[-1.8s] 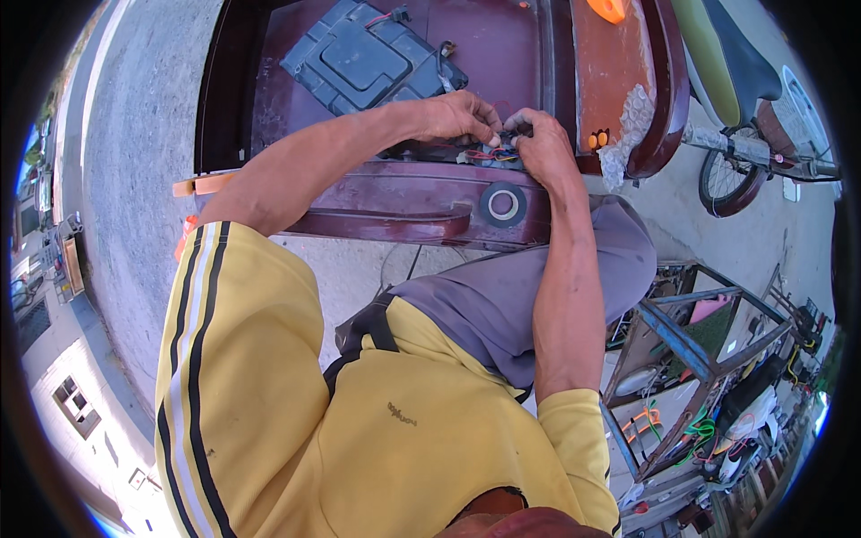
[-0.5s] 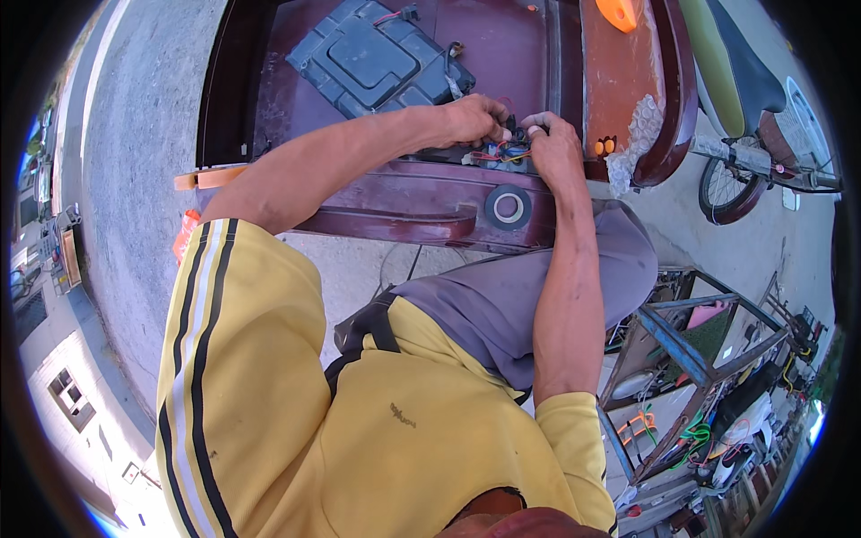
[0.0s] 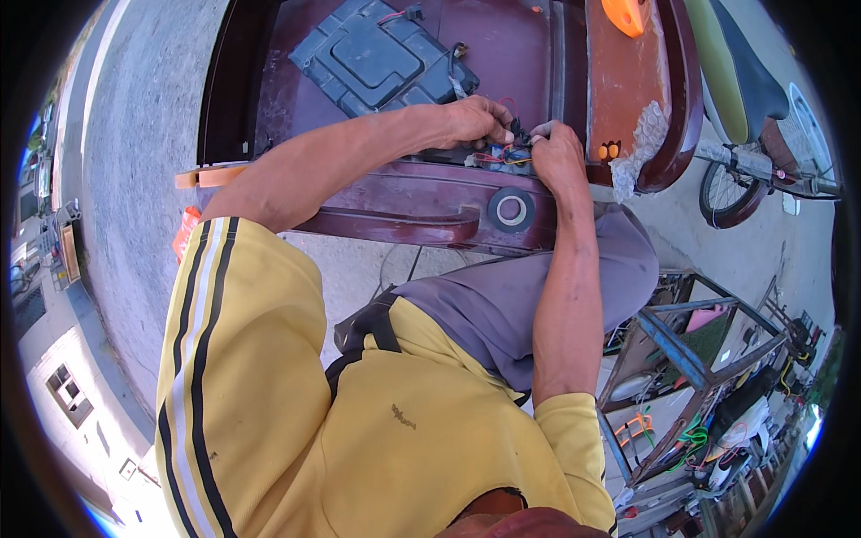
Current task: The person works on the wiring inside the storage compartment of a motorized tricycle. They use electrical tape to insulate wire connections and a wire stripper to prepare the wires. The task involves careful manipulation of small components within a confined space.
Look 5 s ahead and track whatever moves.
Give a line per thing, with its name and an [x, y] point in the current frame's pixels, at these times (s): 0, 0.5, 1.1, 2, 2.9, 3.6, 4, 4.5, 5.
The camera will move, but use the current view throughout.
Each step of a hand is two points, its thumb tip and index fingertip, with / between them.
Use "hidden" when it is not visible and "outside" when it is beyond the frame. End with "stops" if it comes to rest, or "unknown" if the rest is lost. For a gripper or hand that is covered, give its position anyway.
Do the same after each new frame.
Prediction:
left hand: [511, 139]/[512, 130] [517, 139]/[514, 132] [515, 134]/[511, 140] [511, 139]/[515, 126] [522, 145]/[523, 130] [519, 127]/[516, 119] [523, 119]/[524, 113] [528, 134]/[529, 113] [528, 135]/[527, 129]
right hand: [541, 136]/[538, 134] [539, 128]/[541, 127] [528, 138]/[525, 134] [547, 137]/[540, 121] [548, 141]/[545, 116] [536, 135]/[544, 130] [539, 135]/[544, 133] [541, 130]/[547, 126] [551, 128]/[555, 127]

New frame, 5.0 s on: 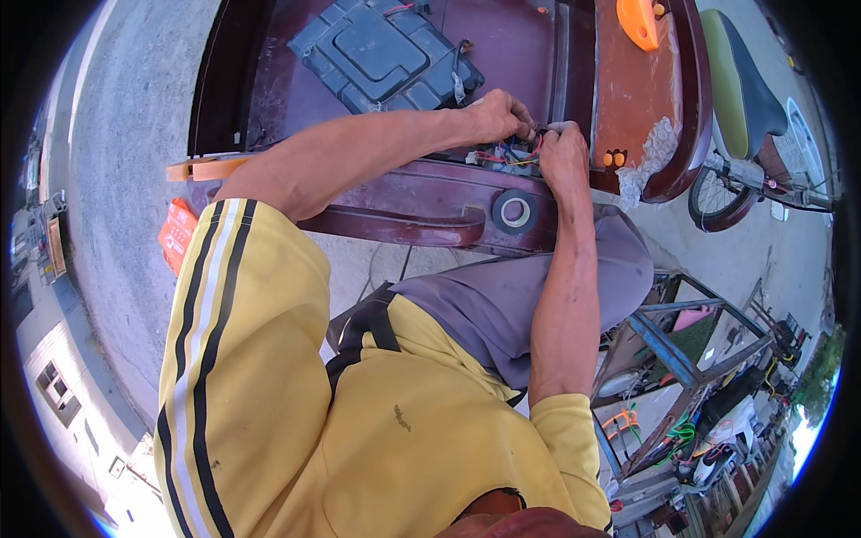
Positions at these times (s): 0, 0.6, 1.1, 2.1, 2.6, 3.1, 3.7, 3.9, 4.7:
bundle of colored wires with connectors: [517, 152] [515, 151] [518, 152] [513, 151] [490, 126] [484, 110] [481, 104] [475, 100] [474, 110]
left hand: [528, 135]/[526, 129] [518, 128]/[524, 120] [530, 140]/[530, 131] [525, 122]/[523, 122] [496, 97]/[490, 99] [490, 87]/[478, 90] [480, 89]/[472, 93] [465, 89]/[464, 88] [473, 96]/[467, 97]
right hand: [552, 129]/[555, 128] [551, 130]/[554, 127] [550, 131]/[550, 128] [553, 137]/[556, 131] [633, 290]/[657, 282] [665, 457]/[672, 457] [705, 403]/[711, 410] [701, 410]/[710, 411] [728, 432]/[727, 433]

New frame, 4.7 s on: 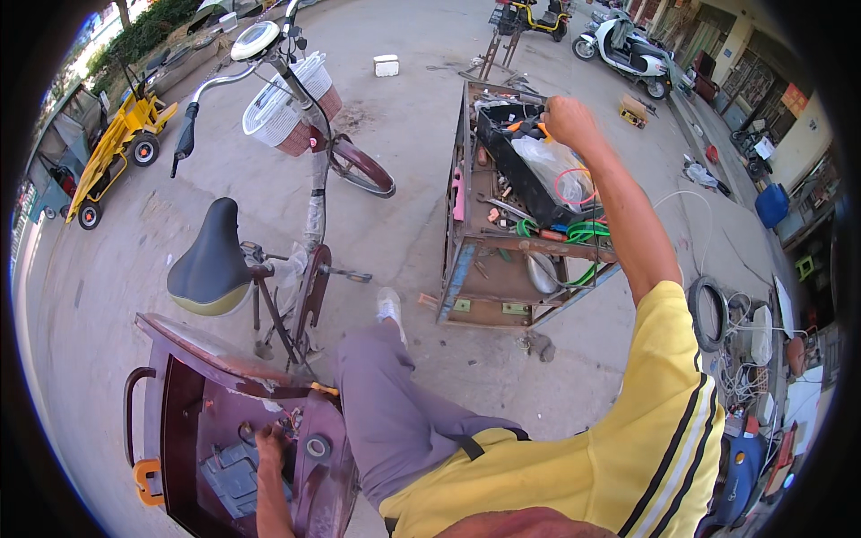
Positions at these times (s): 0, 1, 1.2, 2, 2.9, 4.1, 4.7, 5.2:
orange-handled wire stripper: [529, 126] [557, 114] [553, 82] [235, 400] [283, 406] [287, 407] stops
bundle of colored wires with connectors: [289, 425] [294, 422] [294, 426] [304, 401] [308, 404] [322, 389] [312, 405] [314, 400]
left hand: [278, 424]/[280, 428] [279, 424]/[280, 425] [279, 424]/[282, 427] [285, 407]/[287, 405] [288, 410]/[289, 408] [300, 395]/[296, 393] [293, 410]/[289, 403] [294, 406]/[293, 399]
right hand: [550, 119]/[555, 119] [553, 107]/[553, 115] [556, 86]/[556, 92] [245, 414]/[264, 409] [278, 398]/[271, 390] [282, 399]/[276, 390] [282, 396]/[277, 388] [289, 396]/[281, 385]

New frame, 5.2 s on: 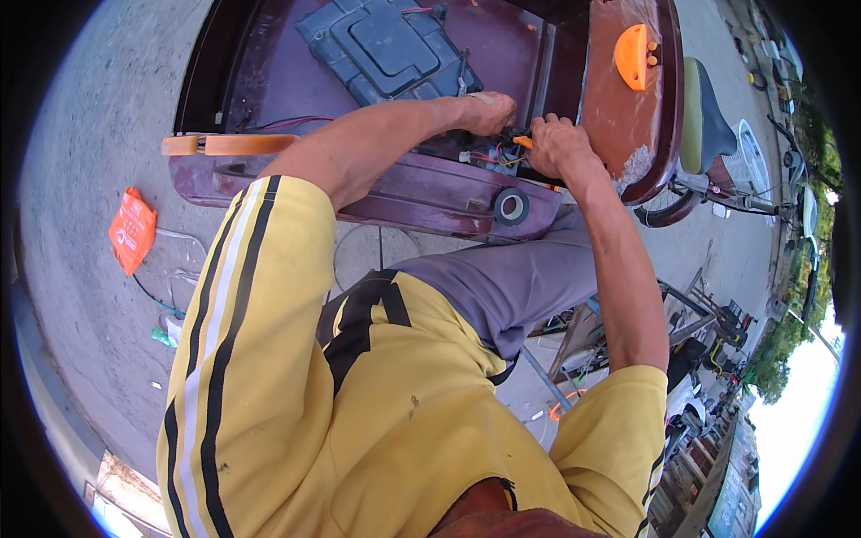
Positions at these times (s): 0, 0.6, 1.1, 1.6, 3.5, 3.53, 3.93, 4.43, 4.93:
orange-handled wire stripper: [522, 140] [539, 116] [693, 216] [678, 401] hidden hidden hidden hidden hidden
left hand: [491, 125]/[497, 123] [499, 83]/[499, 78] [518, 111]/[513, 105] [519, 141]/[503, 127] [526, 124]/[514, 126] [525, 127]/[514, 126] [522, 130]/[523, 125] [519, 135]/[516, 134] [519, 130]/[519, 133]
right hand: [537, 146]/[540, 130] [549, 131]/[564, 120] [671, 233]/[691, 205] [676, 389]/[688, 391] [519, 146]/[523, 140] stops

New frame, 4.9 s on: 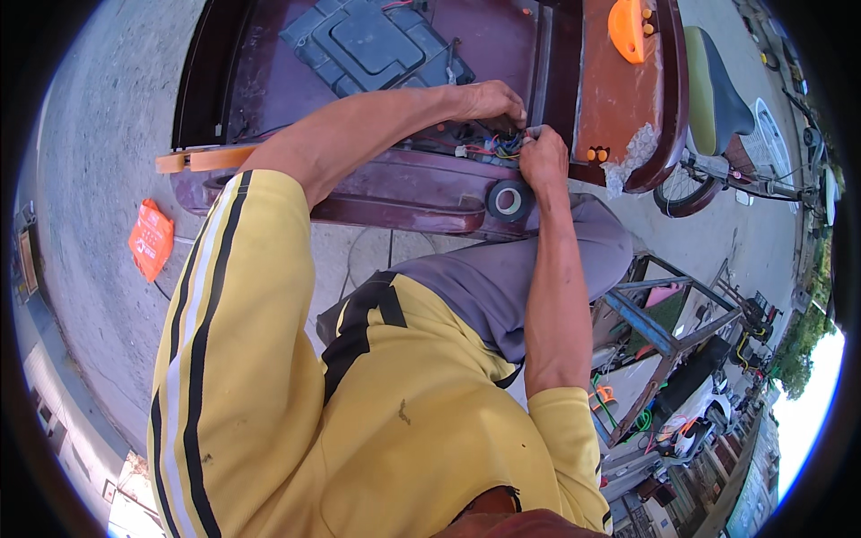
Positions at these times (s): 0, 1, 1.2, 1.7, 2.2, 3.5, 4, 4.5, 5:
right hand: [529, 137]/[532, 135] [531, 139]/[547, 128] [531, 139]/[547, 128] [530, 138]/[543, 127] [525, 134]/[537, 129] [526, 130]/[534, 129] [523, 129]/[530, 139] [521, 136]/[522, 142] [566, 183]/[567, 179]

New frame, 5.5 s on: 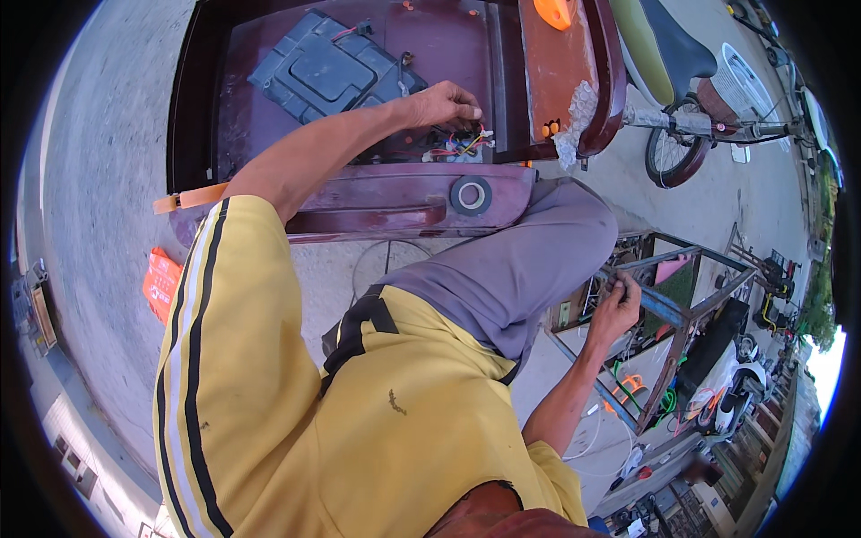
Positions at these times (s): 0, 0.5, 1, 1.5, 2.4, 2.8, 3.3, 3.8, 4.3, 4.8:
black electrical tape roll: [470, 195] [470, 195] [470, 195] [470, 195] [520, 178] [533, 194] [525, 208] [514, 204] [520, 208] [529, 199]
bundle of colored wires with connectors: [463, 143] [466, 148] [466, 146] [467, 142] [488, 179] stops
left hand: [478, 116]/[477, 120] [479, 130]/[478, 122] [475, 122]/[478, 114] [461, 124]/[461, 115] [520, 105]/[520, 100] [507, 194]/[518, 179] [491, 217]/[489, 207] [456, 242]/[460, 233] [444, 231]/[452, 229] [449, 239]/[461, 228]
right hand: [619, 280]/[619, 274] [595, 313]/[600, 313] [619, 318]/[626, 305] [555, 241]/[560, 226] [509, 197]/[521, 183] [506, 211]/[531, 195] [506, 228]/[527, 210] [504, 222]/[523, 204] [510, 215]/[524, 198] [521, 211]/[533, 196]

